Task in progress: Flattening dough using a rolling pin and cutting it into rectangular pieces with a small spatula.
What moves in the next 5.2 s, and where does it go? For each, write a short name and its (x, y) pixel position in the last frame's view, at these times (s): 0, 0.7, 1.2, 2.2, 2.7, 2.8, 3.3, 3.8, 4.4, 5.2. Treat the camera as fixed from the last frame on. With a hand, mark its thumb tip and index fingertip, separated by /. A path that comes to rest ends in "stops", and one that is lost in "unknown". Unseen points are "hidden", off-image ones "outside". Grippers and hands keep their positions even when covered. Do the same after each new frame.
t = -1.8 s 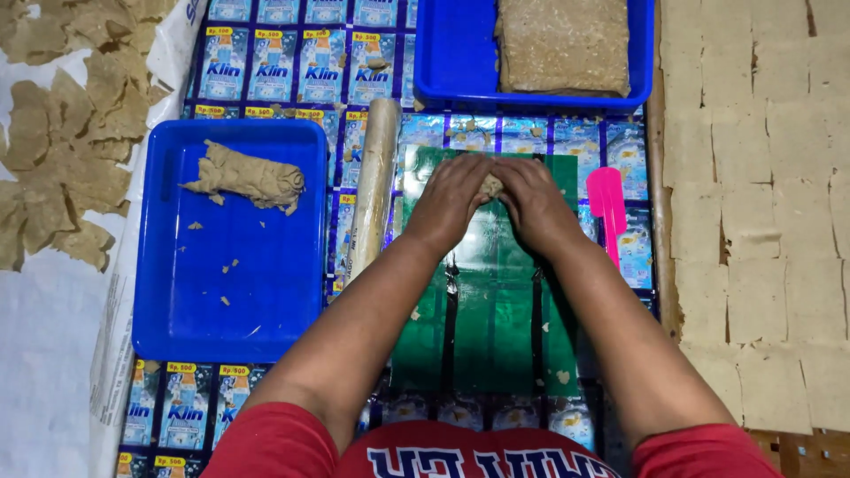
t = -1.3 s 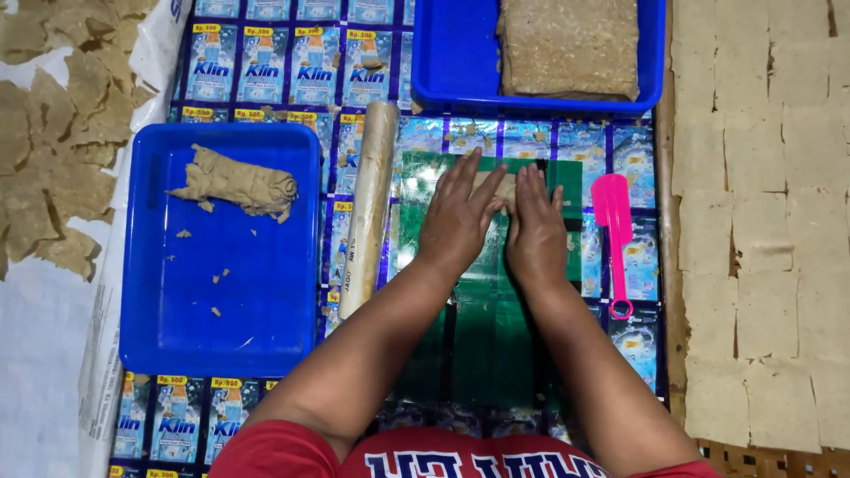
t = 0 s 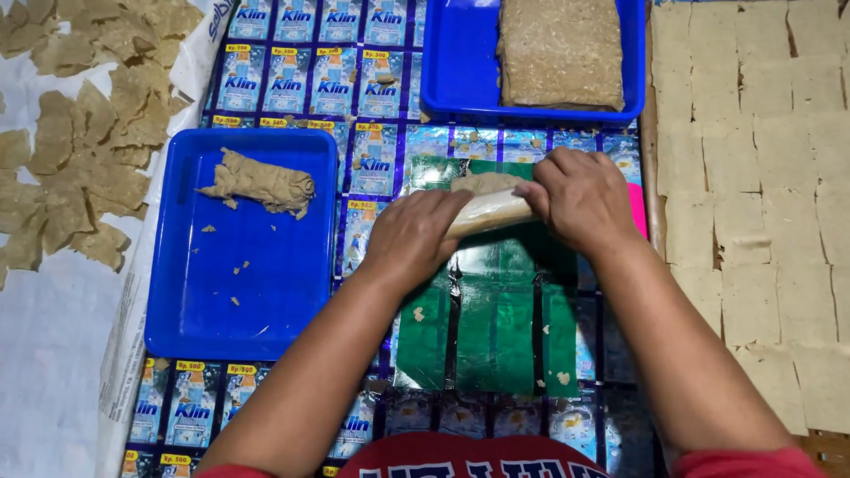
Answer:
wooden rolling pin: (487, 212) (501, 193) (502, 203) (490, 218) (493, 221) (491, 227) (488, 263) (484, 229) (487, 240) (490, 265)
left hand: (454, 243)/(465, 193) (466, 164)/(457, 166) (461, 178)/(457, 133) (452, 196)/(442, 156) (449, 175)/(429, 123) (443, 191)/(430, 137) (444, 256)/(435, 217) (435, 195)/(430, 150) (439, 220)/(434, 180) (451, 278)/(440, 236)
right hand: (522, 186)/(543, 182) (539, 166)/(544, 176) (541, 189)/(554, 146) (526, 202)/(552, 161) (531, 172)/(547, 131) (531, 181)/(547, 140) (529, 256)/(557, 216) (529, 195)/(535, 147) (526, 213)/(531, 175) (525, 270)/(552, 226)

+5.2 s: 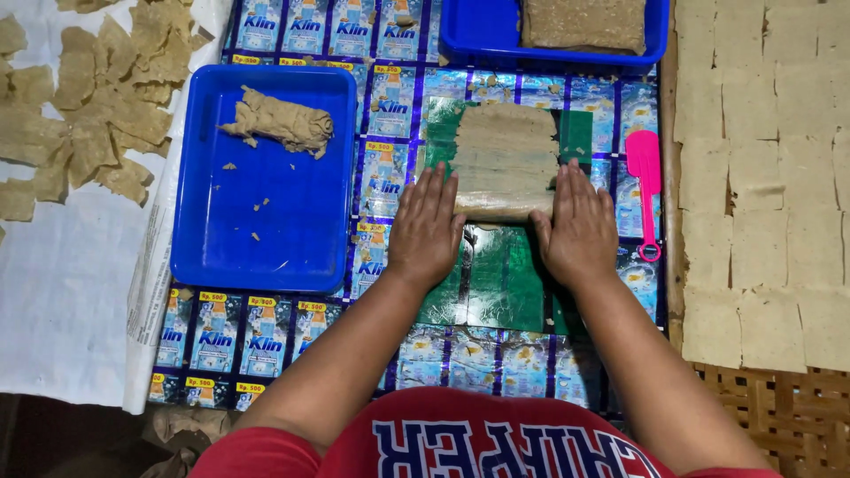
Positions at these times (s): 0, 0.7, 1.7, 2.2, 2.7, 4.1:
wooden rolling pin: (501, 206) (498, 163) (498, 200) (498, 200) (484, 254) (494, 219)
left hand: (461, 217)/(451, 174) (451, 115)/(438, 62) (532, 171)/(535, 130) (546, 170)/(536, 130) (506, 278)/(515, 236) (477, 218)/(469, 170)
right hand: (535, 212)/(566, 167) (532, 102)/(559, 57) (549, 134)/(549, 116) (562, 126)/(564, 122) (549, 192)/(558, 187) (546, 220)/(574, 181)

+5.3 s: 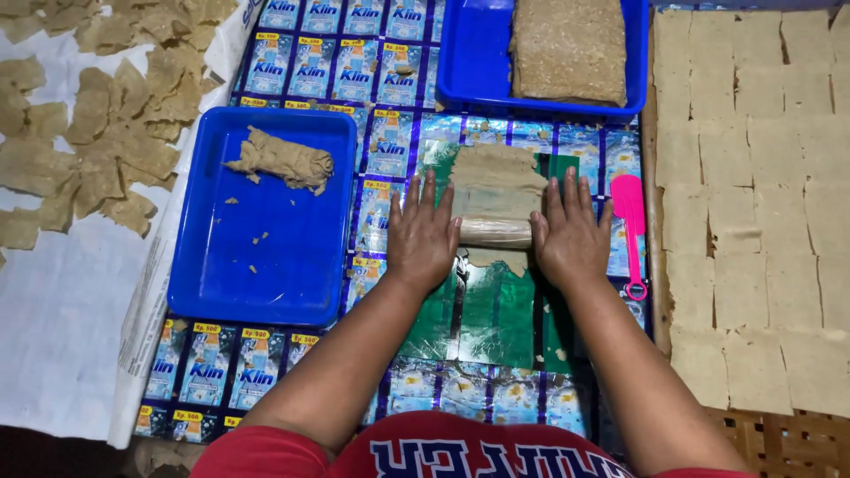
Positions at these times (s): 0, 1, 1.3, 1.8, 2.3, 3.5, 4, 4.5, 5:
wooden rolling pin: (489, 232) (488, 191) (488, 194) (492, 231) (492, 229) (477, 225) (405, 186) stops
pink plastic spatula: (631, 228) (631, 228) (631, 228) (631, 228) (631, 228) (625, 219) (609, 209) (628, 214) (605, 203)
left hand: (457, 220)/(449, 185) (459, 133)/(442, 92) (457, 154)/(450, 109) (456, 249)/(451, 209) (462, 241)/(452, 198) (450, 274)/(423, 253) (414, 251)/(382, 219) stops
right hand: (537, 213)/(553, 178) (536, 144)/(557, 105) (531, 154)/(549, 115) (531, 246)/(559, 203) (529, 241)/(562, 199) (615, 242)/(623, 234) (625, 235)/(624, 225) (621, 220)/(624, 219) (603, 206)/(600, 208)

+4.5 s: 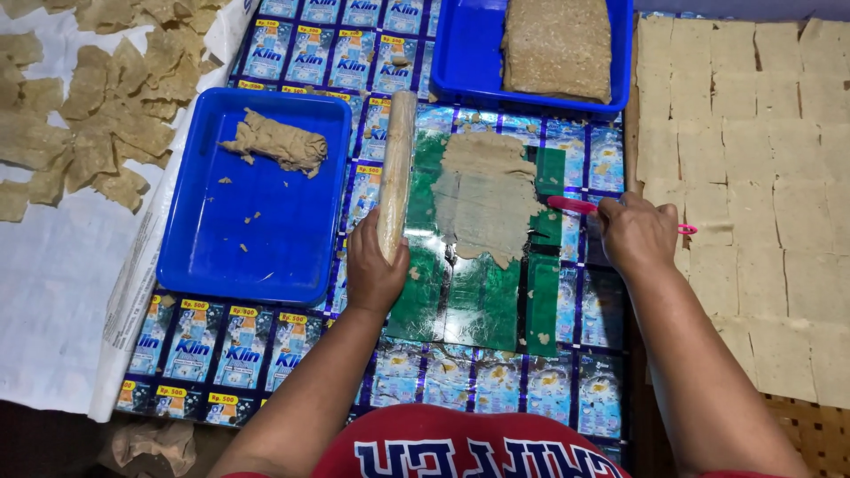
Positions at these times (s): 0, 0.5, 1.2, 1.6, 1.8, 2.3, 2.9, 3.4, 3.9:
pink plastic spatula: (607, 212) (586, 201) (533, 194) (517, 191) (563, 225) (577, 244) (519, 239) (558, 256) (532, 267)
right hand: (601, 217)/(604, 217) (584, 203)/(581, 205) (516, 202)/(531, 203) (506, 198)/(517, 199) (555, 228)/(558, 224) (572, 249)/(571, 244) (504, 245)/(515, 242) (550, 258)/(559, 267) (528, 271)/(539, 279)

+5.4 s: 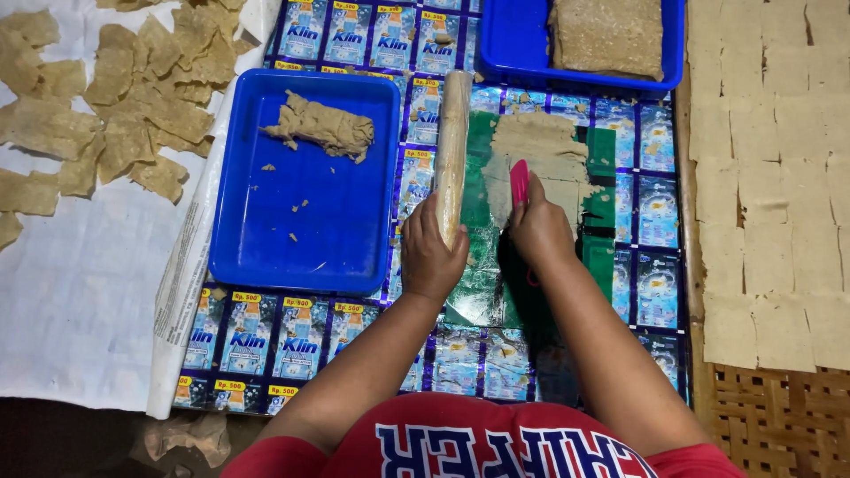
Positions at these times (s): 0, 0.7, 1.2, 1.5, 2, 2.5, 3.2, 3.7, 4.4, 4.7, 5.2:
pink plastic spatula: (522, 206) (584, 265) (563, 271) (513, 266) (602, 233) (600, 229) (548, 215) (597, 220) (598, 231) stops
rectangular dough piece: hidden (545, 198) (545, 198) (545, 198) (545, 198) (545, 198) (525, 191) (507, 189) (640, 320) (849, 399) outside
small dough scrap: hidden hidden (542, 233) (491, 240) (496, 232) stops
left hand: (461, 228)/(432, 193) (462, 229)/(432, 193) (467, 231)/(436, 195) (491, 244)/(475, 202) (482, 241)/(477, 214) (484, 234)/(478, 206) (490, 168)/(527, 182) (473, 141)/(503, 170) (588, 247)/(605, 274) (664, 323)/(664, 283) (671, 333)/(674, 290)
right hand: (520, 203)/(533, 171) (577, 265)/(581, 270) (557, 268)/(558, 278) (529, 287)/(525, 265) (599, 232)/(602, 242) (594, 229)/(598, 238) (545, 244)/(552, 214) (579, 248)/(596, 223) (693, 319)/(663, 313) outside outside

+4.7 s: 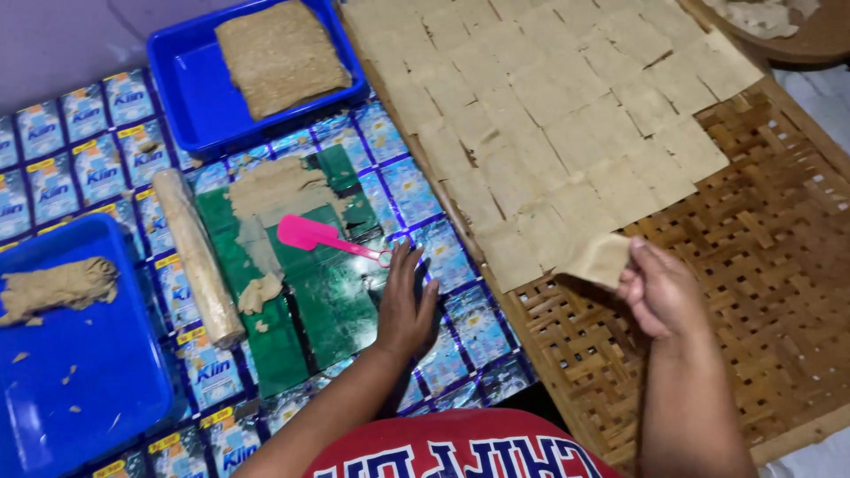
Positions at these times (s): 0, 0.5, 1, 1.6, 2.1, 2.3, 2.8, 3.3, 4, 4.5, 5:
pink plastic spatula: (329, 240) (329, 240) (329, 240) (329, 240) (341, 232) (331, 249) (304, 233) (378, 169) (338, 163) (405, 168) (410, 171)
beige working dough: (279, 194) (279, 194) (279, 194) (279, 194) (279, 194) (279, 194) (279, 194) (279, 194) (304, 190) stops
rectangular dough piece: (596, 260) (733, 99) (745, 132) (712, 161) hidden hidden hidden hidden hidden hidden hidden
left hand: (435, 282)/(419, 250) (447, 286)/(432, 250) (450, 287)/(437, 252) (396, 263)/(407, 241) (270, 310)/(251, 287) (274, 309)/(237, 287) (274, 323)/(264, 280) (266, 242)/(259, 236) (278, 193)/(259, 159) (314, 213)/(301, 174) (322, 228)/(313, 192)
right hand: (640, 243)/(618, 246) (788, 91)/(773, 96) (795, 134)/(784, 138) (571, 168)/(564, 173) (370, 235)/(349, 220) (367, 259)/(338, 240) (340, 236)/(309, 223) (386, 175)/(391, 174) (350, 168)/(339, 163) (410, 178)/(401, 161) (350, 214)/(330, 196)

